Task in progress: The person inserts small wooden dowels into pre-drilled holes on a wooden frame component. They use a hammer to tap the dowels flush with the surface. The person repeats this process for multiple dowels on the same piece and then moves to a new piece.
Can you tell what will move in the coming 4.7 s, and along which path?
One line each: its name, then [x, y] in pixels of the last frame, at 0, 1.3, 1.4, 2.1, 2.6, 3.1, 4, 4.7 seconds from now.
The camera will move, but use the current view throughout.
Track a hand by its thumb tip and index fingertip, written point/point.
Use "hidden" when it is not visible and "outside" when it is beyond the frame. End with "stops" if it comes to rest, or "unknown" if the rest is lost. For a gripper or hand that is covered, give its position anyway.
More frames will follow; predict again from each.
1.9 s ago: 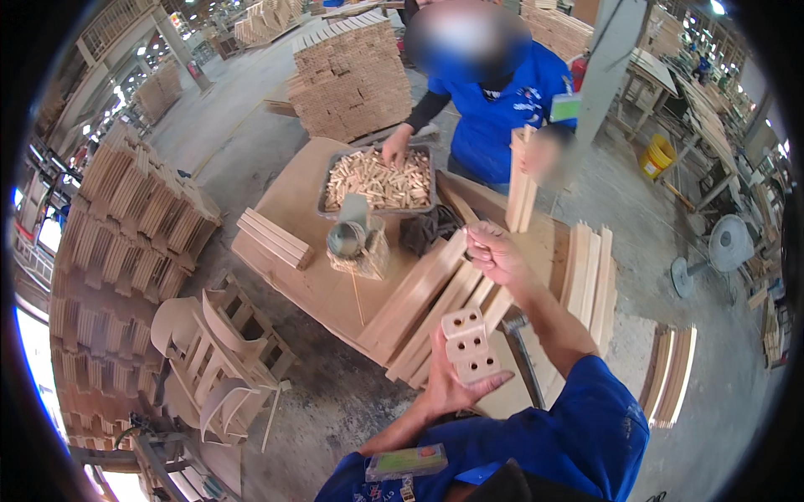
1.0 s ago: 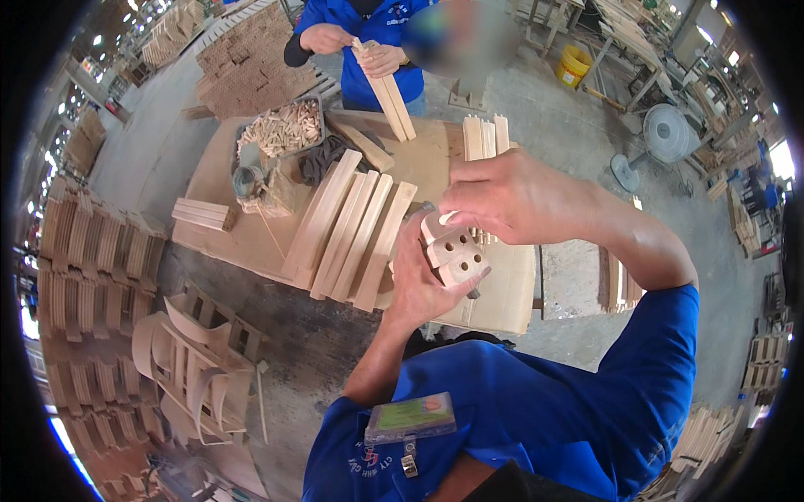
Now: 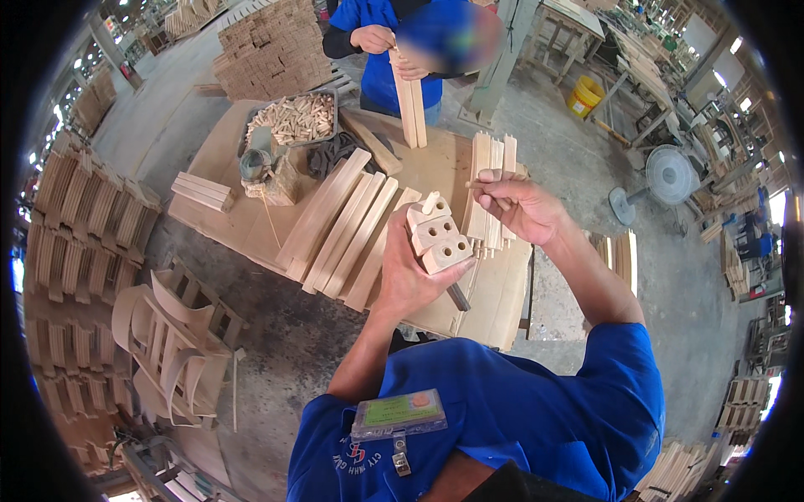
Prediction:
bundle of three drilled wooden rails: [438, 238] [430, 232] [429, 230] [425, 223] [435, 215] [442, 222] [434, 214] [419, 219]
small wooden dowel: [431, 202] [420, 196] [417, 196] [413, 188] [424, 182] [437, 185] [421, 178] [401, 186]
small wooden dowel: [481, 186] [432, 195] [430, 193] [426, 187] [436, 180] [449, 182] [434, 177] [414, 183]
small wooden dowel: hidden hidden [493, 214] [482, 228] [494, 184] [446, 197] [436, 200] [416, 205]
left hand: [470, 264]/[424, 208] [459, 255]/[411, 199] [458, 254]/[410, 200] [462, 244]/[407, 194] [468, 236]/[418, 189] [475, 236]/[421, 188] [468, 231]/[414, 189] [454, 233]/[396, 194]
right hand: [487, 179]/[482, 177] [496, 204]/[492, 199] [491, 218]/[485, 207] [492, 219]/[480, 218] [483, 191]/[481, 193] [454, 204]/[452, 190] [519, 180]/[513, 176] [492, 194]/[492, 206]

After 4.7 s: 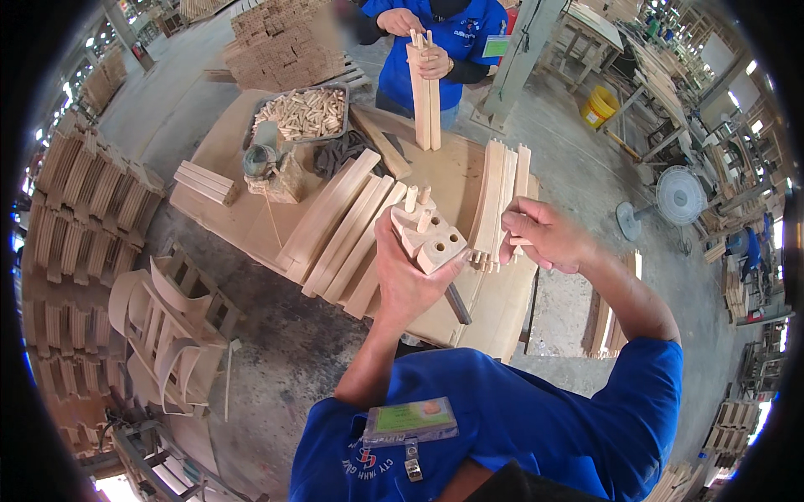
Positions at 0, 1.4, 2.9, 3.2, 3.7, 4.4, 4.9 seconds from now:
bundle of three drilled wooden rails: [427, 236] [430, 237] [420, 238] [417, 238] [405, 242] [367, 247] [337, 217]
small wooden dowel: [411, 200] [414, 200] [402, 200] [403, 201] [392, 206] [350, 221] [350, 210]
small wooden dowel: [425, 197] hidden [416, 195] [417, 196] [406, 200] [363, 213] [364, 202]
small wooden dowel: [425, 221] [427, 222] [416, 220] [417, 220] [407, 227] [360, 242] [360, 230]
small wooden dowel: [519, 241] [440, 217] [432, 212] [434, 212] [424, 217] [377, 232] [377, 220]
small wooden dowel: hidden hidden hidden [442, 241] [420, 246] [381, 261] [382, 249]
left hand: [463, 253]/[405, 207] [465, 253]/[405, 205] [460, 255]/[394, 207] [459, 253]/[394, 206] [446, 256]/[384, 210] [409, 267]/[348, 219] [368, 237]/[323, 195]
right hand: [505, 214]/[504, 225] [445, 215]/[439, 202] [475, 200]/[462, 186] [458, 238]/[451, 235] [434, 258]/[438, 238] [360, 192]/[374, 185] [319, 137]/[315, 135]

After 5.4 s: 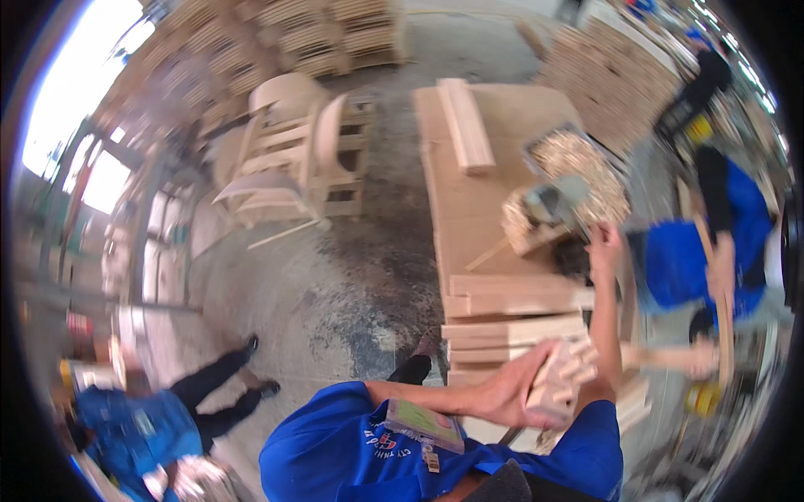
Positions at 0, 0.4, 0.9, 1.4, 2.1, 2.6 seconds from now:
bundle of three drilled wooden rails: [560, 383] [570, 415] [562, 450] [547, 434] [559, 450] [549, 463]
small wooden dowel: [582, 384] [592, 381] [590, 427] [577, 406] [591, 435] hidden
small wooden dowel: [594, 391] [603, 388] [597, 434] [584, 414] [594, 443] hidden
small wooden dowel: [568, 404] [578, 401] [572, 442] [556, 420] [568, 441] [560, 455]
small wooden dowel: [583, 412] [592, 408] [583, 449] [565, 428] [573, 452] [561, 467]
small wooden dowel: [559, 431] [568, 426] [560, 462] [537, 439] [544, 453] [536, 463]
small wooden dowel: hidden [610, 464] [573, 486] [547, 448] [547, 463] [536, 476]
dark-headed hammer: [516, 438] [516, 438] [516, 438] [516, 438] outside outside
left hand: [555, 426]/[568, 342] [568, 454]/[590, 387] [558, 480]/[586, 430] [533, 465]/[567, 409] [531, 479]/[591, 430] [519, 488]/[584, 449]
right hand: [593, 225]/[593, 224] [614, 471]/[624, 461] [571, 498]/[584, 490] [529, 424]/[548, 416] outside outside

